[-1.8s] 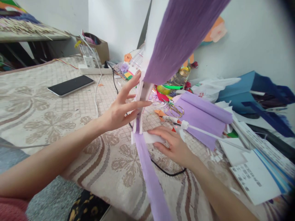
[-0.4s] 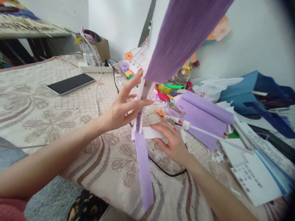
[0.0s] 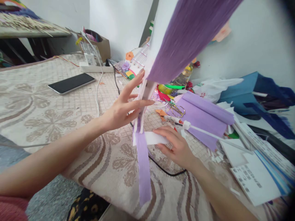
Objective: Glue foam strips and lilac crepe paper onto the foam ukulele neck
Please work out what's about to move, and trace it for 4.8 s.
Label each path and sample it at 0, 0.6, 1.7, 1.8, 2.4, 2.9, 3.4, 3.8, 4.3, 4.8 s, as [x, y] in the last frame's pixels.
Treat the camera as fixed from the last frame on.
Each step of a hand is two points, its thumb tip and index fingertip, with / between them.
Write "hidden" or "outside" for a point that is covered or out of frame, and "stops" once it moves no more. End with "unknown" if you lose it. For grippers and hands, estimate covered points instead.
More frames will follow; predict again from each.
white foam strip: [152, 138] [150, 132] [151, 133] [151, 135] [150, 128] [149, 130] [150, 127] [149, 127] [149, 124] [149, 124]
right hand: [157, 142]/[152, 132] [153, 137]/[150, 128] [156, 139]/[150, 129] [156, 140]/[150, 130] [152, 134]/[149, 126] [154, 135]/[150, 125] [154, 134]/[150, 125] [154, 133]/[149, 124] [152, 130]/[150, 123] [154, 130]/[149, 121]

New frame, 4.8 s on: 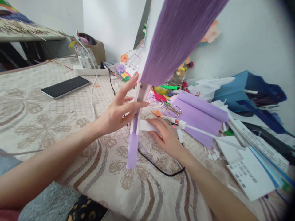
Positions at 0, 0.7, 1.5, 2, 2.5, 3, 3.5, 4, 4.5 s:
white foam ukulele with lilac crepe paper edging: [160, 54] [159, 50] [164, 48] [166, 48] [166, 48] [164, 50] [163, 49] [164, 46] [163, 46]
left hand: [137, 112]/[151, 106] [134, 111]/[150, 106] [124, 124]/[141, 116] [125, 122]/[136, 119] [126, 124]/[138, 119] [128, 126]/[138, 119] [128, 125]/[136, 120] stops
right hand: [150, 131]/[145, 122] [149, 129]/[144, 122] [149, 129]/[144, 122] [149, 129]/[144, 122] [149, 129]/[144, 122] [149, 129]/[144, 122] [149, 130]/[144, 120] [179, 109]/[170, 110] [177, 112]/[168, 106]

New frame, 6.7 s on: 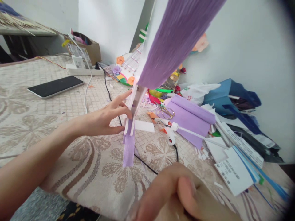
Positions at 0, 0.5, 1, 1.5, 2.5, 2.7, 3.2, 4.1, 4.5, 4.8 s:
white foam ukulele with lilac crepe paper edging: [157, 59] [157, 58] [158, 58] [160, 54] [161, 54] [161, 54] [161, 54] stops

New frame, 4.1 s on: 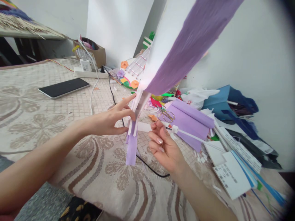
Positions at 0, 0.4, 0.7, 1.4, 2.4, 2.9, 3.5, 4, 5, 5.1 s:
white foam ukulele with lilac crepe paper edging: [163, 63] [163, 64] [162, 64] [164, 65] [161, 65] [165, 67] [166, 68] [168, 68] [158, 59] [154, 60]
white foam strip: [145, 127] [145, 127] [145, 127] [144, 128] [144, 128] [144, 128] [141, 140] [144, 131] [143, 128] [142, 127]
left hand: [127, 128]/[134, 124] [127, 127]/[133, 123] [127, 128]/[134, 124] [127, 128]/[134, 125] [127, 127]/[133, 124] [126, 129]/[134, 125] [127, 126]/[134, 125] [128, 127]/[134, 125] [135, 110]/[135, 95] [135, 111]/[136, 95]
right hand: [162, 125]/[158, 124] [165, 119]/[154, 122] [165, 122]/[160, 132] [143, 132]/[142, 124] [142, 132]/[144, 118] [142, 132]/[141, 125] [140, 144]/[137, 136] [141, 135]/[139, 129] [140, 131]/[138, 125] [141, 131]/[138, 125]

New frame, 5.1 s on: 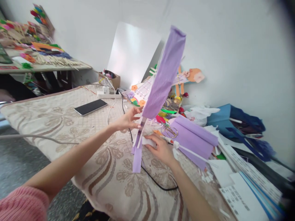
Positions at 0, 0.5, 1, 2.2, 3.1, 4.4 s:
white foam ukulele with lilac crepe paper edging: [157, 93] [165, 80] [167, 80] [165, 84] [164, 87] [162, 88]
white foam strip: [147, 141] [151, 135] [151, 129] [150, 133] [150, 133] [151, 135]
left hand: [142, 129]/[143, 115] [149, 114]/[143, 102] [152, 109]/[147, 96] [151, 113]/[143, 96] [150, 114]/[143, 98] [148, 115]/[143, 100]
right hand: [146, 145]/[144, 139] [148, 138]/[147, 133] [151, 133]/[148, 129] [148, 137]/[145, 132] [147, 136]/[146, 129] [178, 119]/[159, 116]

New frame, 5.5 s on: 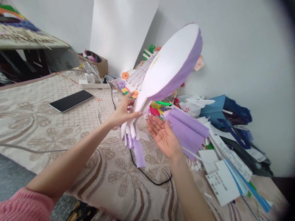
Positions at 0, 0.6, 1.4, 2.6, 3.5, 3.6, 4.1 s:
white foam ukulele with lilac crepe paper edging: [159, 80] [160, 81] [154, 78] [156, 74] [160, 80] [159, 80] [154, 71]
white foam strip: [144, 136] [144, 136] [145, 136] [141, 142] [143, 136] [144, 136] [144, 132]
right hand: [166, 118]/[155, 119] [158, 124]/[155, 125] [142, 137]/[139, 131] [146, 146]/[140, 140] [142, 137]/[138, 130] [142, 137]/[138, 130] [141, 136]/[142, 127]

